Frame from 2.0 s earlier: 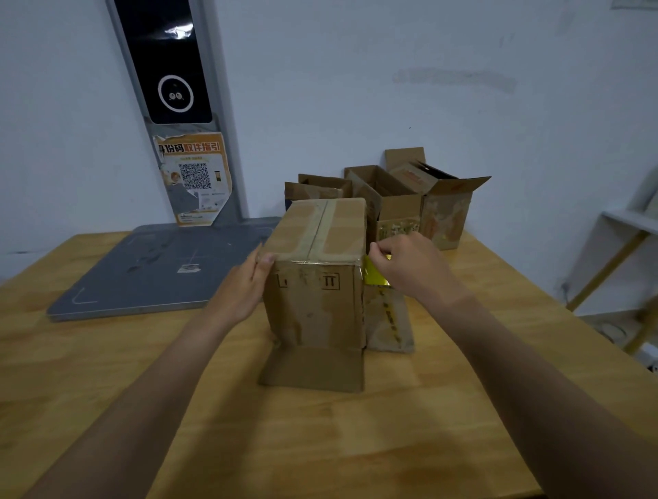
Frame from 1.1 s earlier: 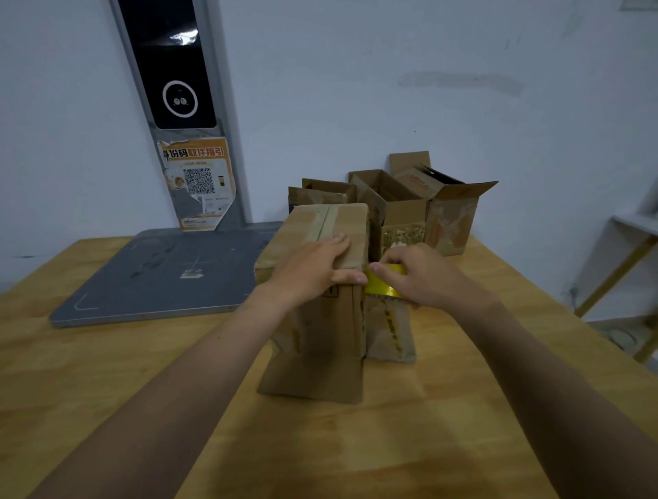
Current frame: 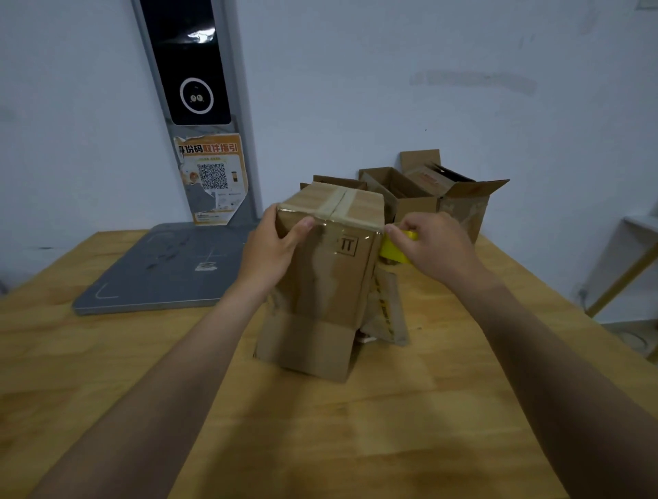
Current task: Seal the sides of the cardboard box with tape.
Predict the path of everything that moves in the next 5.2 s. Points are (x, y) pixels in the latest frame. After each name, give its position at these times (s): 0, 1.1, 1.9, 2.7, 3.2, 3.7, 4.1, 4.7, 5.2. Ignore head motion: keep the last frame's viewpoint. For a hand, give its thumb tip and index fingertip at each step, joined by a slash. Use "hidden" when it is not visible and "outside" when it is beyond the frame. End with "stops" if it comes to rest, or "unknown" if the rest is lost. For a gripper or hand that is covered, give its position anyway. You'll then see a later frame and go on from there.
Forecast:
brown cardboard box with XIAOMA print: (327, 268) (271, 275) (261, 274) (257, 272) (269, 264) (265, 190) (314, 192) (375, 219) (412, 250)
yellow tape roll: (397, 247) (320, 280) (309, 276) (304, 296) (300, 305) (289, 247) (321, 229) (420, 221) (409, 244)
left hand: (310, 214)/(297, 210) (256, 249)/(255, 226) (276, 253)/(290, 246) (222, 324)/(169, 329) (213, 314)/(213, 291) (199, 155)/(235, 142) (308, 109)/(328, 116) (369, 112)/(384, 111) (417, 179)/(413, 184)
right hand: (387, 224)/(399, 241) (303, 269)/(320, 277) (292, 267)/(319, 276) (277, 269)/(244, 243) (280, 272)/(248, 249) (307, 204)/(298, 186) (354, 191)/(356, 173) (450, 186)/(444, 170) (441, 214)/(446, 206)

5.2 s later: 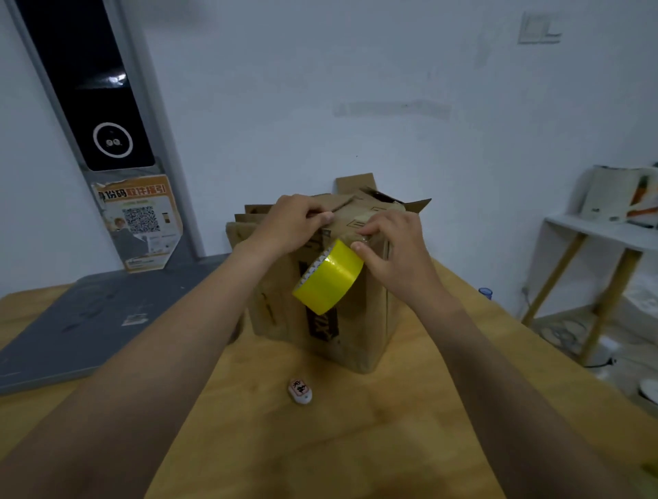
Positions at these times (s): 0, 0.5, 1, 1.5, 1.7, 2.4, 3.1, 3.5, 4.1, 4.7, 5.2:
brown cardboard box with XIAOMA print: (334, 283) (325, 277) (324, 272) stops
yellow tape roll: (328, 278) (320, 273) (285, 291) (284, 284) (286, 285) (284, 285) (283, 290) (277, 287) (258, 344) (240, 383) (243, 385)
small white oval box cutter: (299, 391) (299, 391) (299, 391) (299, 391) (299, 391) (316, 340) (318, 251) (321, 263) (317, 372) (304, 379) (304, 379)
left hand: (330, 212)/(329, 217) (348, 254)/(330, 242) (322, 262)/(321, 268) (316, 244)/(316, 262) (316, 247)/(315, 263) (311, 250)/(310, 265) (305, 246)/(306, 270) (302, 248)/(307, 267) (269, 313)/(279, 319) (239, 350)/(235, 321) (243, 350)/(250, 335)
right hand: (354, 245)/(359, 236) (339, 232)/(355, 238) (329, 240)/(353, 235) (336, 244)/(347, 222) (317, 296)/(327, 304) (317, 341)/(323, 358) (307, 245)/(324, 259) (313, 262)/(330, 273) (319, 380)/(313, 375) (236, 340)/(235, 340) (243, 344)/(237, 340)

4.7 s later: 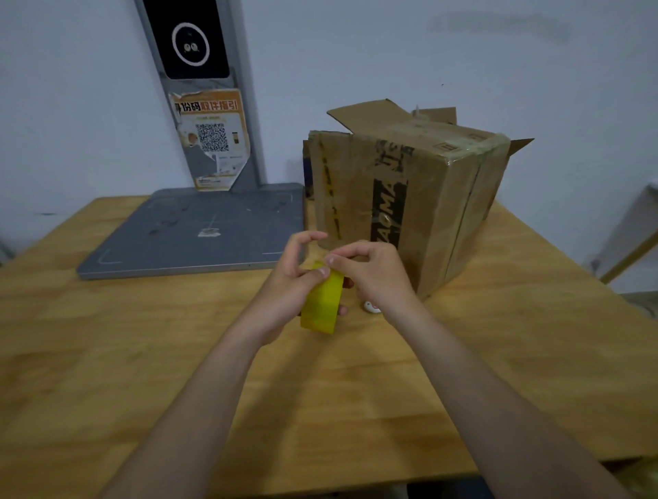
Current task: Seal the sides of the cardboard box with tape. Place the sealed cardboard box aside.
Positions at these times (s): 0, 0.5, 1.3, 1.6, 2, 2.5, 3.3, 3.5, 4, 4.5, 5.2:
yellow tape roll: (323, 297) (325, 299) (329, 300) (334, 297) (336, 299) (323, 286) (195, 310) (176, 315) stops
left hand: (331, 264)/(330, 236) (334, 265)/(340, 252) (329, 259)/(331, 253) (315, 249)/(330, 255) (329, 258)/(329, 255) (332, 257)/(320, 258) (206, 319)/(197, 301) (245, 301)/(227, 272) (459, 172)/(437, 130) (442, 155)/(440, 147) (387, 137)/(372, 156)
right hand: (326, 255)/(326, 255) (334, 259)/(331, 254) (330, 253)/(327, 249) (335, 257)/(330, 250) (342, 260)/(335, 249) (332, 268)/(334, 265) (303, 296)/(309, 271) (322, 284)/(329, 257) (463, 216)/(460, 200) (481, 141)/(468, 132) (468, 129)/(460, 143)

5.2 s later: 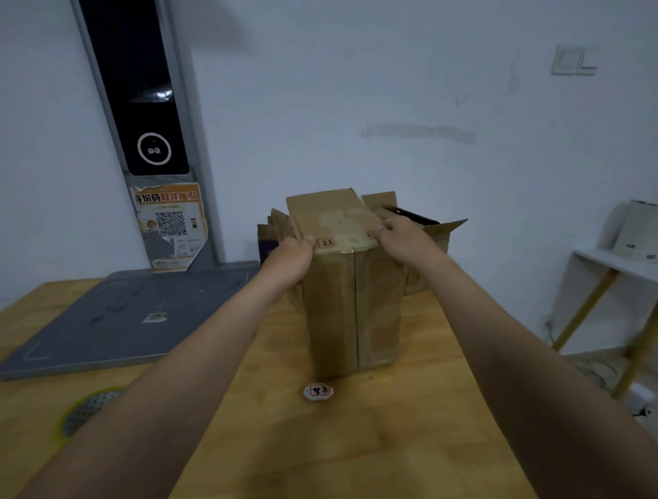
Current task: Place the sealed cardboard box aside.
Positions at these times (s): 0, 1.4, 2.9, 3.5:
brown cardboard box with XIAOMA print: (347, 283) (262, 316) (255, 311) (212, 283)
left hand: (309, 233)/(302, 247) (209, 307)/(207, 277) (197, 274)/(202, 286) (185, 269)/(161, 249)
right hand: (378, 226)/(375, 235) (247, 316)/(300, 264) (279, 285)/(296, 264) (220, 259)/(243, 234)

